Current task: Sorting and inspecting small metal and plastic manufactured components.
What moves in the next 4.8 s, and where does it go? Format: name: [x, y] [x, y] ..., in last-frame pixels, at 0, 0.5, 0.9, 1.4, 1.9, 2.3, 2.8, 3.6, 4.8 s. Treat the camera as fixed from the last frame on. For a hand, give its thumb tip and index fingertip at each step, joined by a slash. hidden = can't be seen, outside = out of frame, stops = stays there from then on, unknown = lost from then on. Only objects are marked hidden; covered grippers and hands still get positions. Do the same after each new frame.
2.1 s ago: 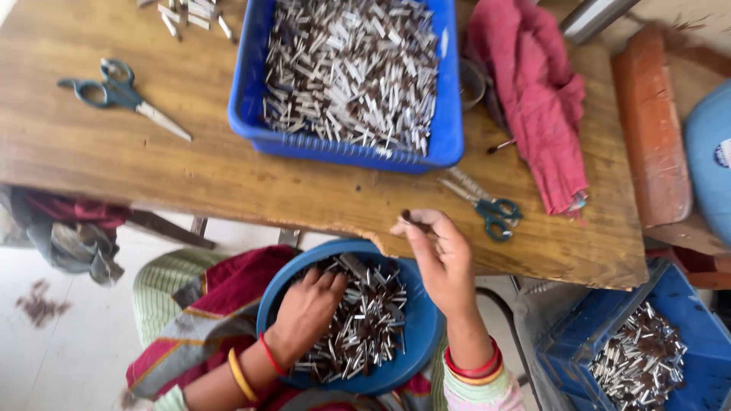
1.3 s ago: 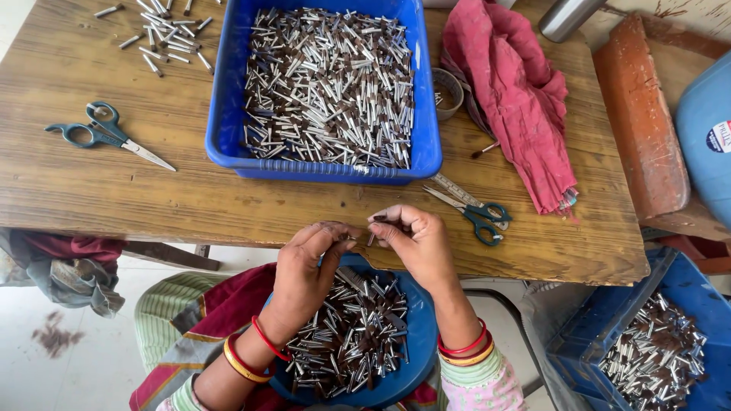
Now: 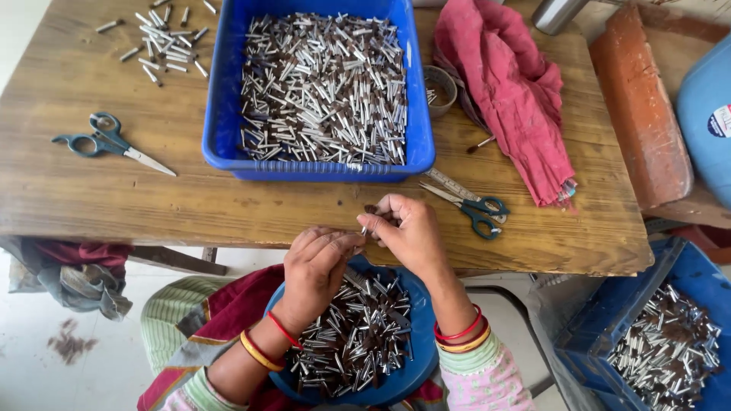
bundle of metal-ferrule brush tips: hidden hidden hidden [350, 315] [346, 334] [343, 334] [346, 344] [347, 350] [338, 361]
small bunch of brown-bristled brush tips: [373, 219] [358, 263] hidden hidden hidden hidden hidden hidden hidden
left hand: [351, 249]/[358, 236] [357, 278]/[346, 248] [329, 329]/[333, 294] [356, 332]/[346, 302] [359, 336]/[364, 319] [352, 341]/[334, 289] [357, 338]/[360, 311] [357, 345]/[365, 329] [348, 347]/[356, 329]
right hand: [363, 220]/[374, 226] [360, 257]/[368, 258] [381, 310]/[384, 287] [351, 326]/[351, 301] [336, 367]/[335, 300] [336, 346]/[334, 317] [336, 366]/[330, 302] [332, 369]/[326, 316] [347, 345]/[342, 331]

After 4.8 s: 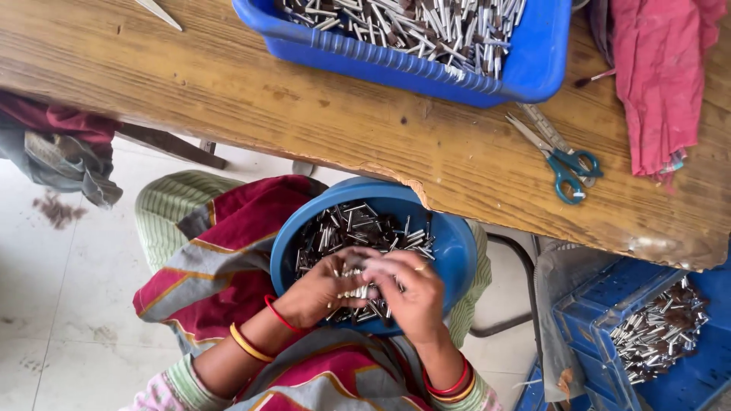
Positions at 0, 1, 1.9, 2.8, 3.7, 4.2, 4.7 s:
grey metal comb: [364, 220] [364, 220] [364, 220] [364, 220] [393, 248] [380, 249] [378, 257]
bundle of metal-ferrule brush tips: [355, 288] [401, 256] [370, 304] [351, 302] [347, 265] [342, 255] [363, 278]
left hand: [369, 276]/[377, 258] [389, 335]/[401, 342] [381, 317]/[383, 308] [361, 293]/[369, 275] [357, 271]/[358, 224] [351, 265]/[357, 220] [377, 299]/[374, 217]
right hand: [368, 275]/[368, 261] [423, 234]/[416, 248] [373, 256]/[379, 257] [338, 306]/[338, 268] [381, 261]/[377, 240] [390, 263]/[389, 252] [382, 257]/[377, 250]

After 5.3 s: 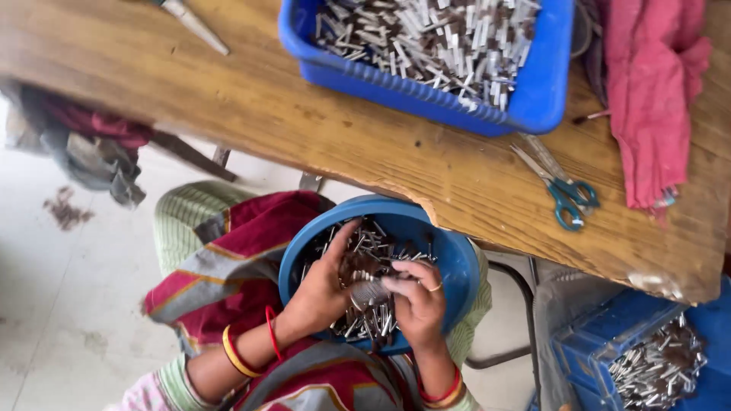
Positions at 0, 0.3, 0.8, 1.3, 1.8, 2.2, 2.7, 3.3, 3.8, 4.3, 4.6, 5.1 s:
grey metal comb: [373, 290] [379, 285] [385, 262] [386, 266] [366, 263] [387, 263] [366, 307] [374, 283] [373, 290] [372, 296] [376, 278] [375, 276]
bundle of metal-ferrule brush tips: [362, 276] [367, 286] [365, 292] [359, 306] [344, 316] [350, 282] [350, 284] [359, 292] [361, 289] [362, 283] [366, 291] [364, 313]
left hand: [374, 288]/[356, 220] [381, 303]/[378, 237] [371, 282]/[374, 266] [370, 304]/[379, 284] [355, 297]/[364, 271] [354, 279]/[362, 252] [358, 294]/[359, 241] [374, 312]/[367, 235] [375, 311]/[363, 230] [378, 304]/[362, 226] [378, 309]/[381, 244] [373, 297]/[377, 272]
right hand: [393, 271]/[390, 264] [392, 278]/[389, 271] [369, 284]/[367, 263] [339, 330]/[360, 265] [376, 281]/[378, 266] [398, 282]/[397, 272] [393, 300]/[381, 300] [398, 284]/[389, 278] [401, 283]/[392, 281] [400, 287]/[394, 286] [401, 276]/[394, 272] [375, 300]/[365, 271]

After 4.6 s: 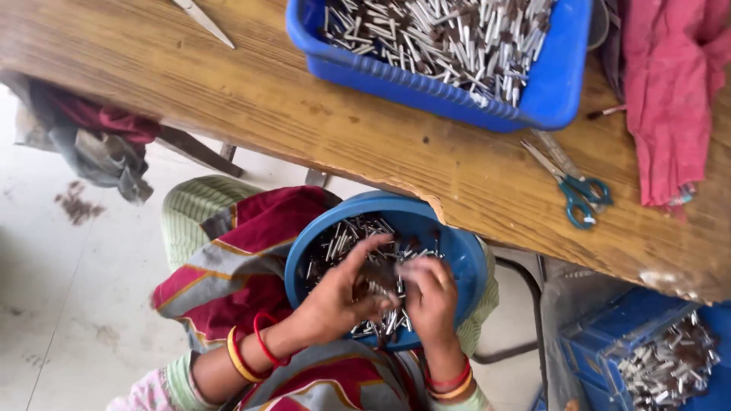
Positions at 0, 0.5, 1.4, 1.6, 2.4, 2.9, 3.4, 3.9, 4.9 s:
grey metal comb: [384, 274] [382, 271] [379, 267] [399, 255] [390, 272] stops
bundle of metal-ferrule brush tips: [373, 287] [371, 309] [353, 295] [350, 290] [377, 301] [378, 299] [371, 311] [393, 295] [358, 332]
left hand: [386, 305]/[389, 239] [380, 293]/[385, 268] [358, 273]/[366, 258] [359, 273]/[366, 248] [392, 322]/[392, 240] [395, 320]/[391, 238] [374, 303]/[383, 284] [356, 310]/[365, 302] [372, 323]/[383, 287]
right hand: [408, 272]/[402, 268] [382, 296]/[373, 266] [387, 280]/[387, 261] [403, 267]/[404, 258] [397, 284]/[389, 268] [404, 275]/[398, 268] [349, 352]/[370, 275] [406, 279]/[407, 287] [346, 343]/[345, 293]

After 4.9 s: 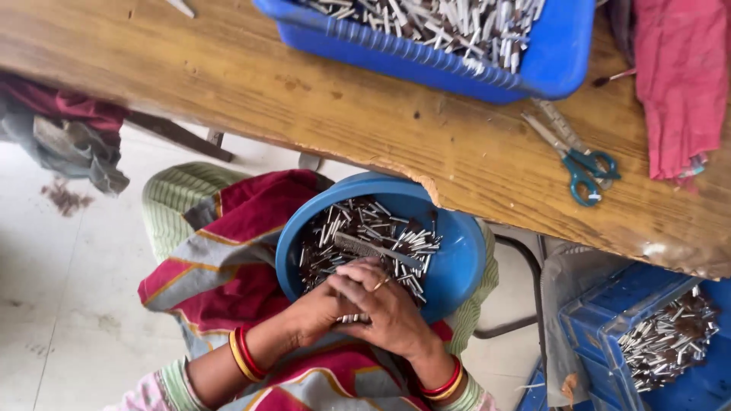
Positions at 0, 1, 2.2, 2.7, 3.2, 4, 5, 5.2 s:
grey metal comb: [376, 250] [375, 249] [371, 273] [382, 250] [385, 240] [379, 241] [368, 258] [370, 268]
bundle of metal-ferrule brush tips: [353, 313] [361, 281] [353, 265] [353, 260] [367, 277] [355, 297] [357, 272] [352, 263]
left hand: [367, 303]/[376, 266] [372, 302]/[368, 220] [371, 278]/[354, 202] [372, 279]/[348, 196] [385, 301]/[376, 216] [359, 285]/[365, 263] [364, 290]/[357, 213] [367, 280]/[353, 205]
right hand: [341, 325]/[335, 275] [383, 254]/[372, 246] [398, 262]/[390, 261] [392, 257]/[390, 245] [383, 247]/[380, 240] [331, 324]/[341, 262] [389, 258]/[377, 252] [392, 265]/[393, 261]

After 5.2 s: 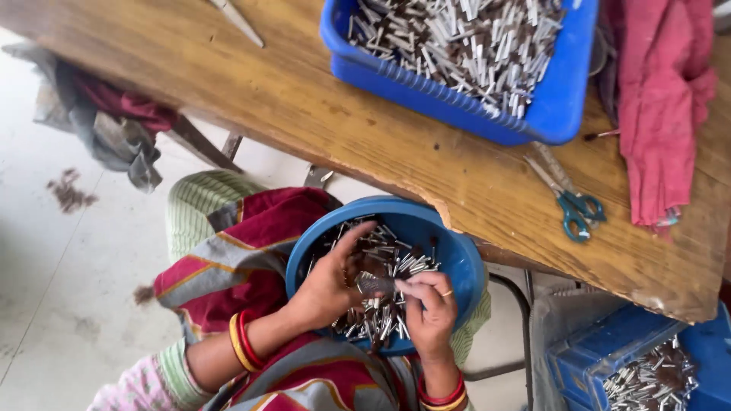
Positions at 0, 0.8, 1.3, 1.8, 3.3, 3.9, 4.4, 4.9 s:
grey metal comb: [382, 285] [381, 288] [389, 285] [398, 259] hidden [401, 237] stops
bundle of metal-ferrule brush tips: [368, 277] [369, 276] [369, 276] [383, 282] hidden hidden hidden hidden
handful of metal-ferrule brush tips: hidden hidden hidden hidden hidden [373, 266] [366, 281] [376, 278]
left hand: [380, 295]/[373, 224] [383, 293]/[370, 220] [380, 294]/[374, 216] [395, 306]/[394, 228] unknown
right hand: [402, 285]/[404, 281] [405, 282]/[406, 280] [401, 275]/[401, 270] [404, 268]/[398, 259] [386, 277]/[389, 258] [397, 268]/[406, 240] [380, 283]/[391, 255] [370, 287]/[374, 263]

